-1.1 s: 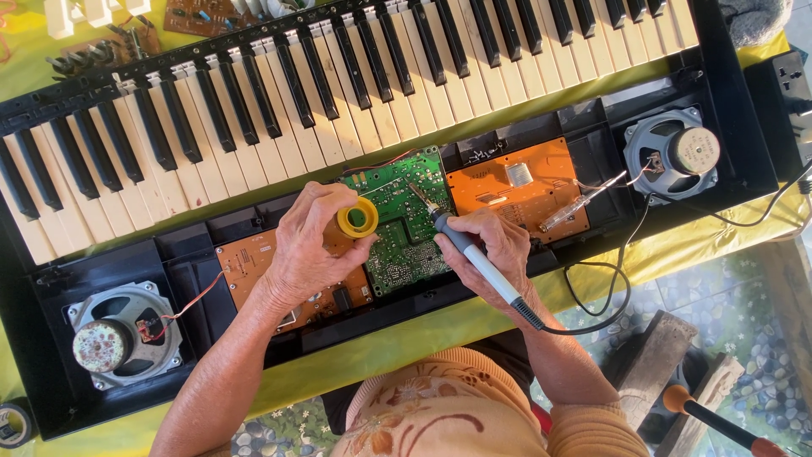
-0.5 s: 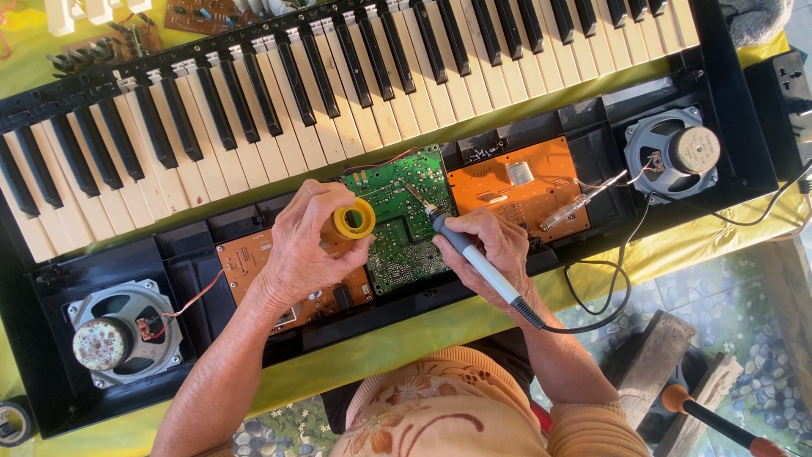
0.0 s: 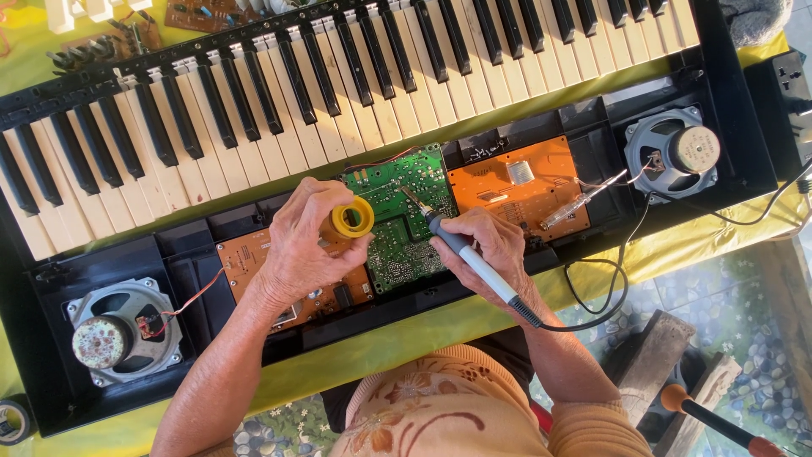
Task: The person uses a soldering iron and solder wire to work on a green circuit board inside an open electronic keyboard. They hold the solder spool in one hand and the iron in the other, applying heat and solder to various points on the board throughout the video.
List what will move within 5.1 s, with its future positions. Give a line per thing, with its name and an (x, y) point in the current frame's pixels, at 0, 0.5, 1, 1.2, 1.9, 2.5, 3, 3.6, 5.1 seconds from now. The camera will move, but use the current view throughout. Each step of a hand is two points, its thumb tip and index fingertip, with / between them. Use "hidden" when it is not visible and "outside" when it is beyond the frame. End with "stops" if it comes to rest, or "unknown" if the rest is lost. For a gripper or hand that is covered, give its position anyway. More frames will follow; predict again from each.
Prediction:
yellow solder wire spool: (351, 218) (347, 217) (345, 218) (343, 218) (339, 217) (335, 216) (351, 213) (365, 213) (363, 212)
left hand: (363, 224)/(353, 201) (359, 223)/(350, 199) (357, 222)/(349, 200) (355, 223)/(347, 200) (350, 225)/(343, 199) (348, 223)/(340, 197) (366, 219)/(356, 199) (380, 221)/(366, 202) (377, 221)/(364, 200)
right hand: (438, 238)/(446, 221) (435, 236)/(444, 221) (434, 238)/(440, 223) (432, 238)/(438, 223) (430, 238)/(431, 223) (431, 238)/(434, 225) (449, 227)/(463, 219) (444, 229)/(459, 218) (440, 228)/(453, 211)

